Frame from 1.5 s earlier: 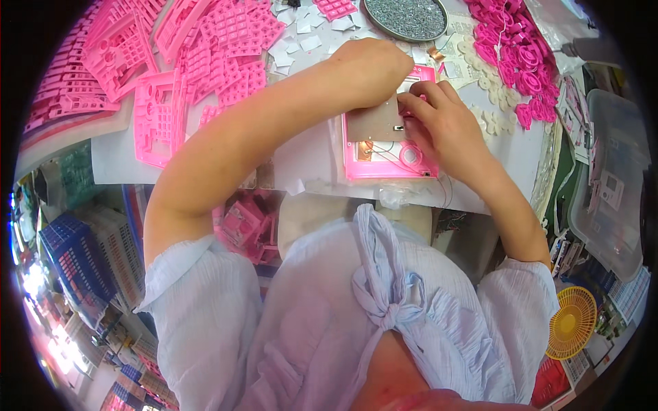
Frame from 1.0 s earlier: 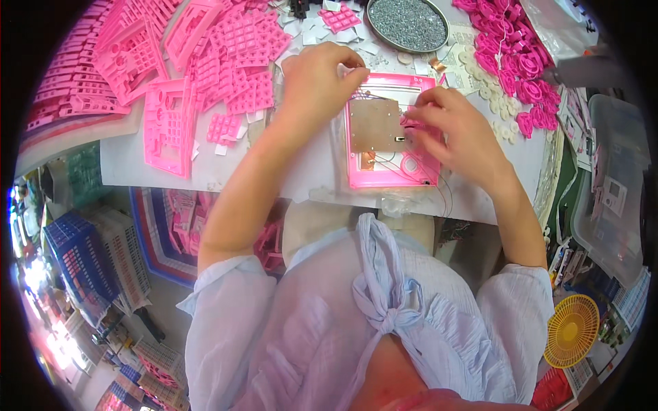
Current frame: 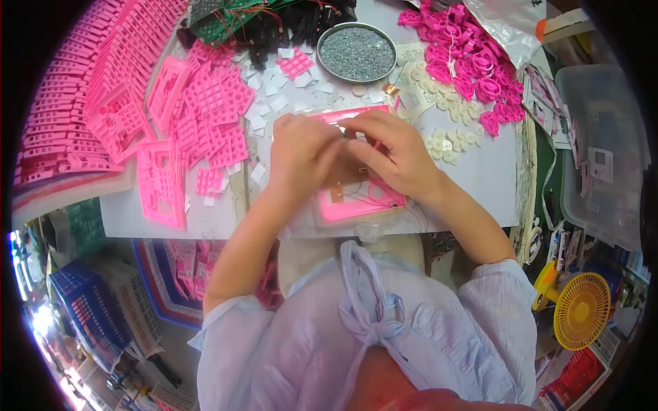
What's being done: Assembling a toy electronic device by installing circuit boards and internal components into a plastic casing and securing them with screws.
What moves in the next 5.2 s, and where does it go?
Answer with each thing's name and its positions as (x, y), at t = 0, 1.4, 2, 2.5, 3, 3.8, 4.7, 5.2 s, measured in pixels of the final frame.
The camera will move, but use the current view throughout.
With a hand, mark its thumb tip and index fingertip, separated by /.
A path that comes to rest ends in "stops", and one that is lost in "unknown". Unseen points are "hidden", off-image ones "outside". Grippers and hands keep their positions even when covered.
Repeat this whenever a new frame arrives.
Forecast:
black plastic roller mechanism: hidden (356, 149) (338, 161) (336, 162) stops
gray electric screwdriver: (533, 26) (533, 26) (533, 26) (533, 26) (533, 26) (533, 26) (469, 33) (479, 144)
left hand: (336, 140)/(337, 134) (311, 138)/(307, 133) (326, 146)/(325, 138) (319, 154)/(321, 145) (318, 165)/(321, 155) (333, 99)/(326, 98) (371, 73)/(365, 71) (340, 169)/(343, 163)
right hand: (351, 145)/(347, 124) (396, 156)/(391, 133) (364, 173)/(352, 126) (366, 174)/(345, 141) (366, 178)/(337, 157) (499, 89)/(514, 54) (430, 42)/outside (422, 170)/(387, 91)

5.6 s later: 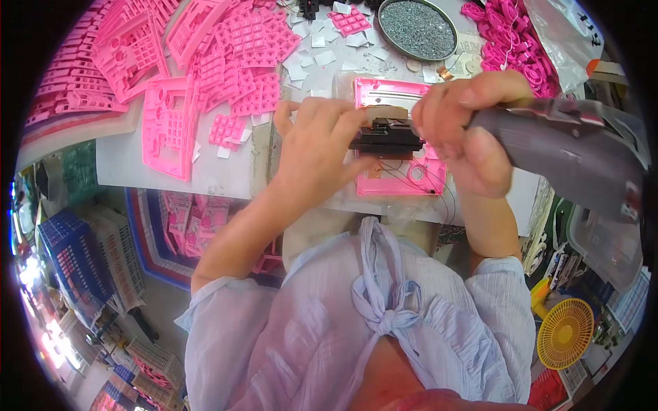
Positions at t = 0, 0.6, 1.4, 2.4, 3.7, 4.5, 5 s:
pink casing with circuit board: (399, 139) (399, 139) (399, 139) (399, 139) (399, 139) (291, 169) (165, 230)
black plastic roller mechanism: (387, 139) (373, 140) (408, 97) (397, 92) (420, 93) (254, 132) (158, 248)
gray electric screwdriver: (550, 146) (515, 158) (557, 4) (557, 4) (565, 90) hidden hidden
left hand: (374, 152)/(369, 116) (369, 157)/(369, 128) (388, 141)/(375, 92) (401, 27)/(399, 27) (411, 105)/(413, 87) (239, 169)/(232, 107) (158, 252)/(145, 252)
right hand: (474, 137)/(466, 83) (386, 143)/(400, 116) (416, 81)/(423, 91) (414, 104)/(410, 81) (499, 64)/(506, 39) (520, 58)/(517, 49) (535, 117)/(538, 115)

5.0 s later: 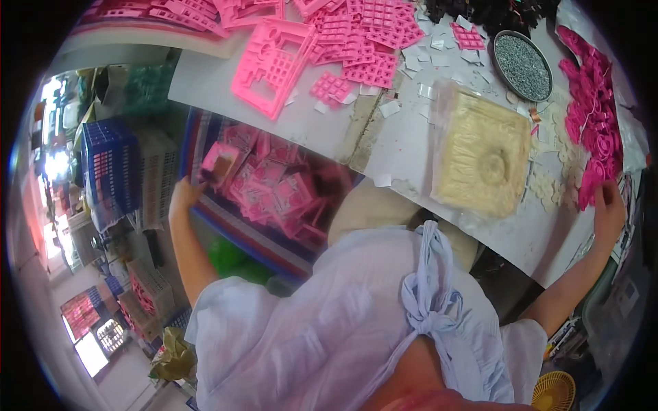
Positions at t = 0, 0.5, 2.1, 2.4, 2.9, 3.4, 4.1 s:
magenta plastic knob: (600, 195) (502, 164) hidden (499, 171) stops
pink casing with keypad holes: hidden hidden (499, 101) (459, 79) (450, 98) (521, 192) (510, 140)
Hello Kitty printed faceplate: hidden hidden hidden hidden (633, 220) (536, 255) (486, 140)
left hand: (205, 182)/(191, 177) (473, 207)/(495, 182) (462, 125)/(452, 81) (422, 99)/(425, 67) (424, 118)/(410, 64) (505, 129)/(511, 149) (448, 128)/(445, 58)
right hand: (595, 184)/(598, 183) (506, 159)/(513, 159) (530, 143)/(531, 120) (558, 198)/(569, 175) (631, 239)/(634, 234) (539, 243)/(534, 206) (524, 163)/(507, 137)

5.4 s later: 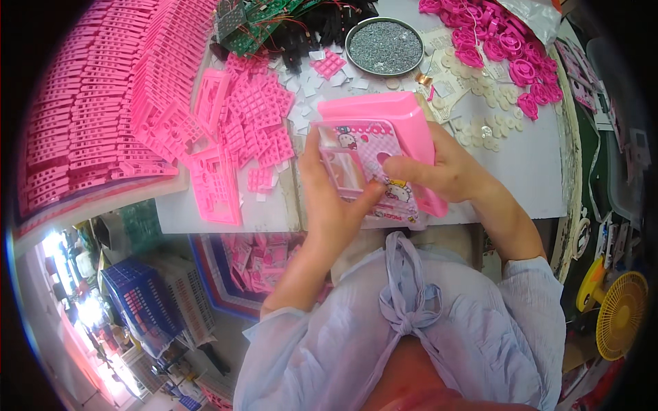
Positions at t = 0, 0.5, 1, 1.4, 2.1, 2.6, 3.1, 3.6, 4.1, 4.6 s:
pink casing with keypad holes: (382, 152) (379, 139) (348, 120) (346, 123) (373, 112) (396, 144) (388, 159) stops
Hello Kitty printed faceplate: (370, 173) (373, 158) (347, 136) (345, 137) (368, 125) hidden hidden hidden hidden hidden
left hand: (374, 188)/(311, 135) (332, 147)/(317, 125) (269, 130)/(298, 109) (253, 112)/(294, 95) (305, 130)/(328, 143) (334, 162)/(333, 141) (360, 208)/(366, 191) (393, 208)/(400, 169) (387, 197)/(395, 165) (406, 140)/(403, 135)
right hand: (383, 172)/(366, 146) (402, 127)/(376, 121) (407, 175)/(398, 145) (407, 177)/(397, 145) (411, 174)/(404, 135) (437, 126)/(418, 99) (429, 141)/(403, 110) (454, 121)/(444, 97) (466, 130)/(470, 125) (425, 126)/(416, 121)

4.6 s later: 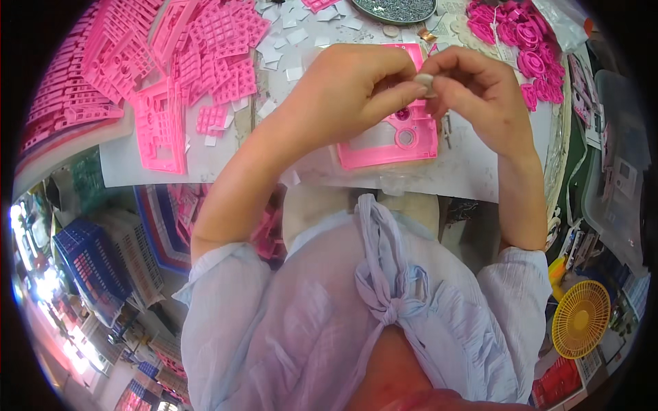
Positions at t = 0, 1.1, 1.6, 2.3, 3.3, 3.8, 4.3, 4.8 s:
gray electric screwdriver: outside outside outside (563, 71) (508, 121) (564, 87) (570, 45) (560, 17)
small cream plastic disc: (424, 84) hidden (405, 112) stops
left hand: (409, 89)/(405, 84) (374, 142)/(384, 118) (400, 1)/(394, 1) (393, 118)/(400, 111) (397, 136)/(396, 132) (306, 5)/outside outside (344, 102)/(346, 86)
right hand: (436, 80)/(425, 72) (410, 106)/(411, 94) (448, 98)/(455, 78) (536, 76)/(512, 4) (400, 107)/(412, 93) (508, 100)/(507, 34) (561, 51)/(575, 24) (377, 89)/(371, 71)

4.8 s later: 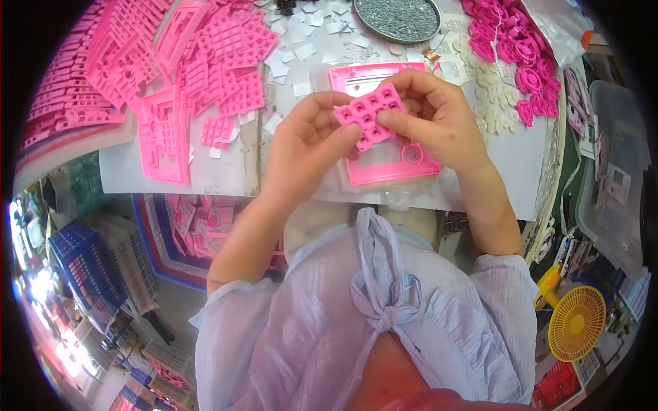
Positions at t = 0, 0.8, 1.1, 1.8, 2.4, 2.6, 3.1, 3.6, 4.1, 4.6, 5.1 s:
gray electric screwdriver: (560, 42) outside outside outside (563, 55) (548, 118) (506, 130) (563, 95) (514, 30) hidden hidden
pink keypad button grid: (370, 116) (376, 157) (359, 120) (385, 119) hidden hidden hidden hidden hidden hidden hidden
left hand: (352, 122)/(353, 105) (335, 158)/(343, 138) (333, 153)/(340, 137) unknown
right hand: (384, 110)/(378, 91) (393, 149)/(388, 136) (367, 109)/(367, 96) outside (478, 52)/(471, 16) (451, 114)/(448, 86) (409, 120)/(423, 110) (493, 83)/(487, 48) (473, 102)/(467, 79) (431, 110)/(406, 106) (422, 122)/(400, 107)

